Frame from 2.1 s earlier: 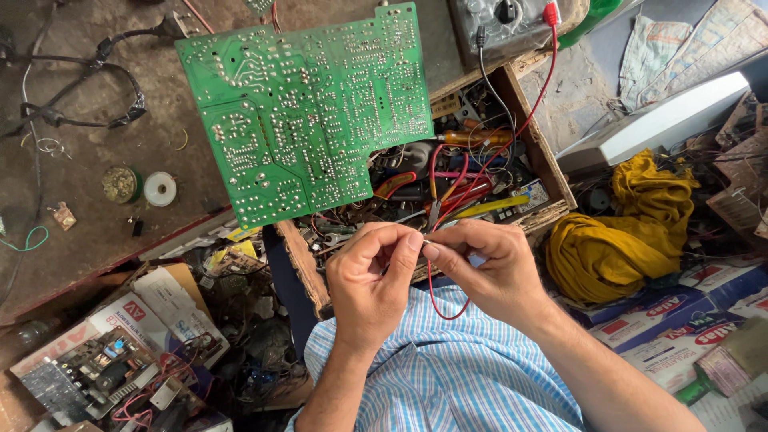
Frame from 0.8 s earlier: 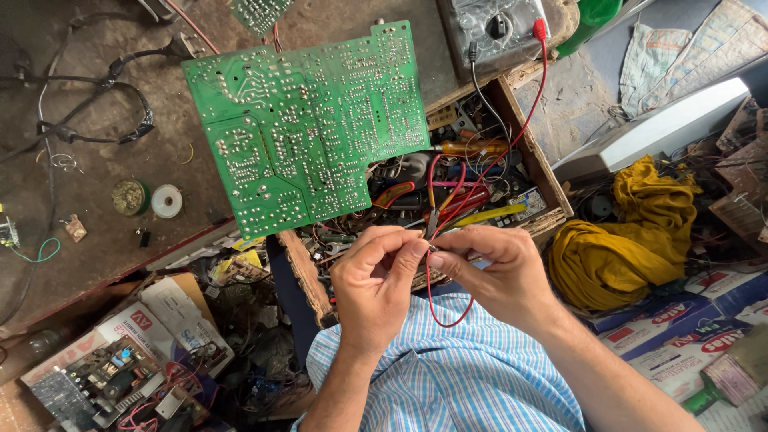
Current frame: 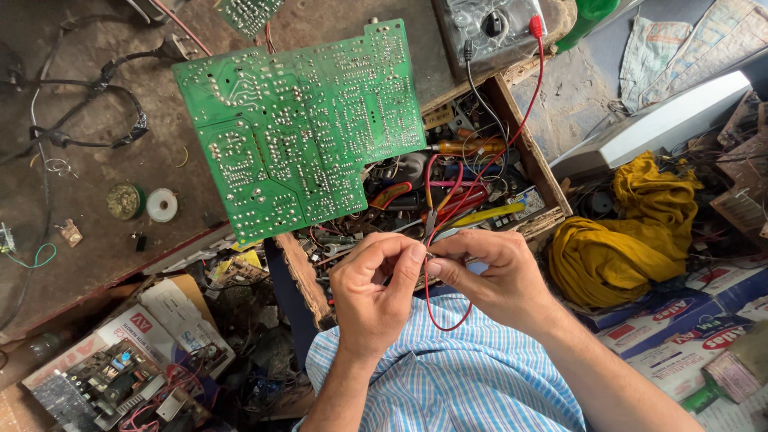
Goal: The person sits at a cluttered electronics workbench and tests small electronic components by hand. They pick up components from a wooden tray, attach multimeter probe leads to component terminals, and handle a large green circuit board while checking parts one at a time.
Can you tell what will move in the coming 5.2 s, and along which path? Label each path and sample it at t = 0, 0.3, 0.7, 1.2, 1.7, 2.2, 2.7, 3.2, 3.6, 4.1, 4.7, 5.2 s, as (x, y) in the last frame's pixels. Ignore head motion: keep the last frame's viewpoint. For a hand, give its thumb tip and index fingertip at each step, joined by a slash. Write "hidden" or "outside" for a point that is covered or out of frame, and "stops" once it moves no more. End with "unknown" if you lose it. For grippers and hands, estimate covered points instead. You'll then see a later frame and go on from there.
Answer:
small black cylindrical capacitor: (140, 242) (140, 242) (140, 242) (140, 242) (140, 242) (121, 252) (367, 214) (367, 216) (372, 221) stops
test probe with red lead: (432, 257) (432, 257) (433, 258) (436, 277) (450, 242) (488, 229) (417, 212) (410, 220) (403, 225) (400, 229) (403, 245) (405, 241)
test probe with black lead: hidden hidden hidden hidden (442, 213) (482, 226) (431, 185) (424, 196) (416, 200) (413, 203) (431, 201) (431, 255)
left hand: (418, 247)/(420, 247) (418, 247)/(420, 247) (419, 248)/(421, 247) (415, 243)/(416, 238) (224, 245)/(232, 239) (128, 230)/(97, 232) (367, 222)/(362, 201) (369, 223)/(366, 202) (376, 229)/(373, 209) stops
right hand: (430, 270)/(432, 257) (429, 271)/(431, 257) (431, 270)/(433, 254) (443, 294)/(435, 278) (457, 254)/(451, 246) (492, 238)/(482, 239) (417, 222)/(416, 213) (414, 233)/(413, 224) (406, 236)/(406, 227) (403, 241)/(403, 232) (434, 218)/(431, 189) (413, 254)/(420, 237)

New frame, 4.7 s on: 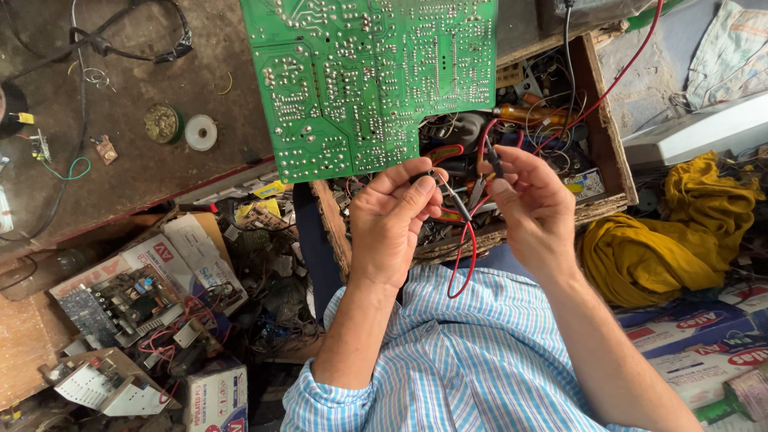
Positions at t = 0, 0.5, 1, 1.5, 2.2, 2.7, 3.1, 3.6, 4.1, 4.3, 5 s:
small black cylindrical capacitor: (421, 178) (427, 179) (431, 184) (429, 188) (436, 183) stops
test probe with red lead: (458, 204) (464, 199) (459, 199) (457, 195) (496, 170) (489, 174) (485, 176) stops
test probe with black lead: (493, 161) (494, 217) (489, 221) (482, 199) (476, 192) (469, 196) (465, 197) stops
right hand: (493, 180)/(497, 147) (473, 213)/(484, 195) (462, 213)/(471, 198) (474, 204)/(480, 191) (482, 204)/(484, 195) (471, 207)/(474, 196) (465, 210)/(472, 200) (463, 212)/(471, 199) stops

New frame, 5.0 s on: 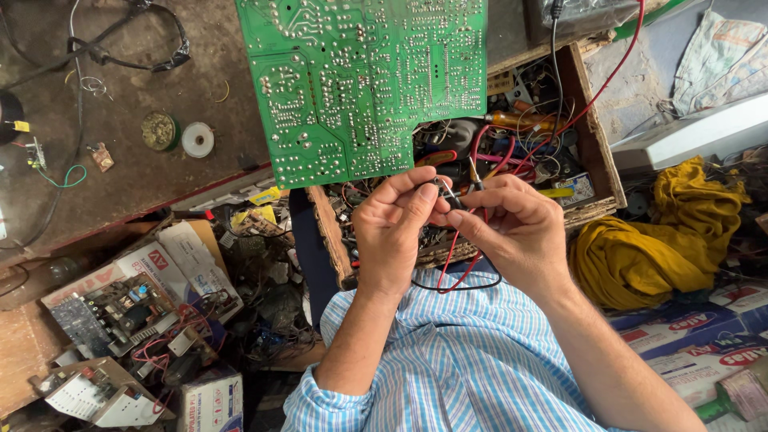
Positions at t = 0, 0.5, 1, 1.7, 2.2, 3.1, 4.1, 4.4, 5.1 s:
small black cylindrical capacitor: (431, 186) (425, 186) (432, 191) (435, 192) (437, 192) (442, 200) stops
test probe with red lead: (476, 182) (495, 187) (457, 201) (458, 199) (461, 197) (467, 204) stops
test probe with black lead: (455, 203) (466, 224) (473, 219) (472, 219) (474, 238) (481, 245) (472, 221) stops
left hand: (429, 189)/(435, 172) (427, 189)/(428, 170) (433, 196)/(435, 175) (437, 196)/(440, 177) (439, 197)/(441, 177) (446, 205)/(448, 184) stops
right hand: (454, 218)/(465, 206) (482, 198)/(499, 168) (457, 207)/(463, 198) (455, 208)/(459, 196) (464, 199)/(469, 193) (468, 207)/(472, 201) stops

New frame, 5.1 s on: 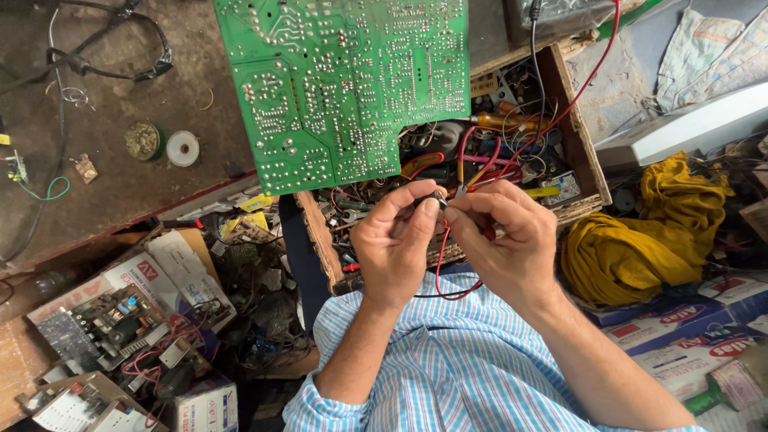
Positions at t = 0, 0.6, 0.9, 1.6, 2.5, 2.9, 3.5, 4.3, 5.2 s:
small black cylindrical capacitor: (427, 200) (428, 199) (432, 201) (431, 203) (430, 204) (424, 199) (426, 200) (422, 194) (404, 191)
test probe with red lead: (450, 208) (452, 200) hidden hidden (453, 207) (467, 202) (450, 207) (448, 230) (446, 203)
test probe with black lead: (455, 220) (458, 231) (462, 238) (461, 239) (456, 230) (460, 232) (450, 218) hidden (498, 181)
left hand: (432, 204)/(433, 183) (431, 204)/(432, 184) (434, 207)/(436, 185) (436, 208)/(437, 188) (435, 207)/(436, 187) (426, 203)/(429, 184) (428, 203)/(431, 184) (424, 200)/(424, 178) (399, 198)/(401, 174)
right hand: (451, 211)/(458, 204) (453, 205)/(456, 198) (450, 207)/(456, 200) (448, 208)/(454, 203) (456, 214)/(463, 210) (483, 192)/(476, 182) (452, 214)/(457, 205) (467, 234)/(461, 223) (503, 184)/(509, 171)

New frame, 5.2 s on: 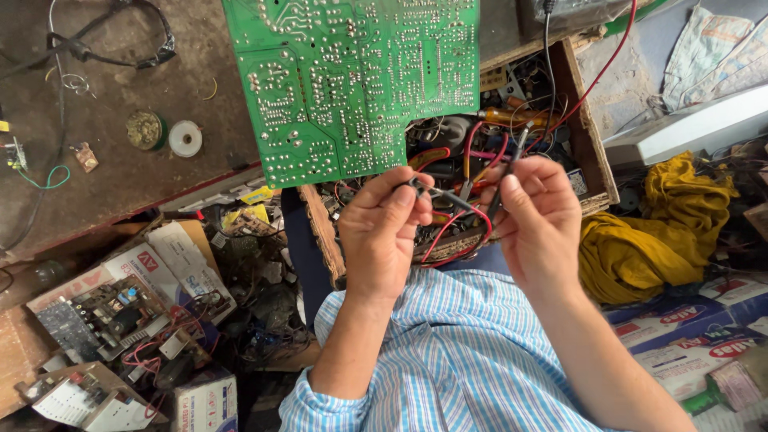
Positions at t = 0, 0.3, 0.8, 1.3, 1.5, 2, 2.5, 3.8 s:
small black cylindrical capacitor: (412, 186) (422, 192) (422, 192) (414, 187) (417, 189) (418, 190) (430, 198) (434, 199)
test probe with red lead: (454, 199) (457, 212) (457, 212) (450, 207) (448, 210) (454, 210) (464, 214) (466, 206)
test probe with black lead: (506, 178) (474, 193) (469, 229) (494, 239) (488, 245) (496, 248) hidden (508, 237)
left hand: (406, 194)/(409, 169) (418, 199)/(422, 176) (420, 197)/(423, 178) (411, 193)/(412, 174) (414, 195)/(416, 176) (415, 196)/(416, 177) (433, 200)/(434, 182) (435, 205)/(435, 184)
right hand: (511, 181)/(517, 168) (484, 199)/(477, 171) (442, 239)/(451, 216) (468, 236)/(469, 204) (460, 246)/(454, 217) (469, 235)/(477, 192) (505, 210)/(501, 184) (475, 209)/(476, 189)

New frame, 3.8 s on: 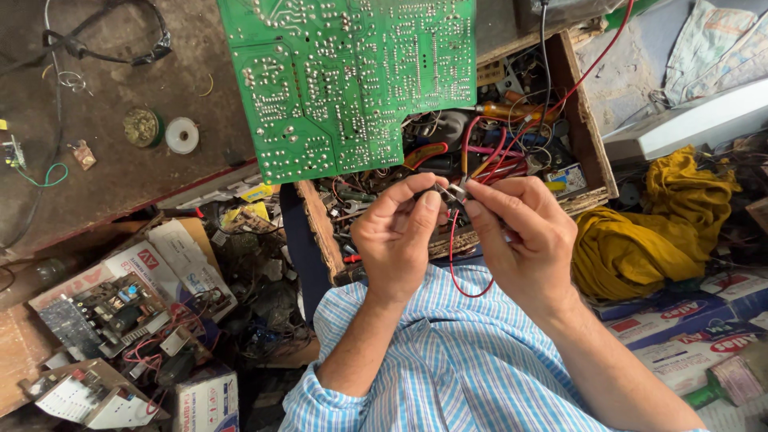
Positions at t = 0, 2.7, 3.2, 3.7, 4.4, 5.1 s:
small black cylindrical capacitor: (430, 192) (309, 194) hidden hidden (389, 202) (379, 199)
test probe with red lead: (462, 199) hidden hidden hidden (435, 204) (446, 220)
test probe with black lead: (504, 230) hidden hidden hidden (457, 224) (480, 240)
left hand: (431, 198)/(431, 177) (314, 202)/(300, 186) (357, 223)/(352, 225) (355, 230)/(354, 227) (382, 204)/(382, 189) (379, 206)/(386, 184)

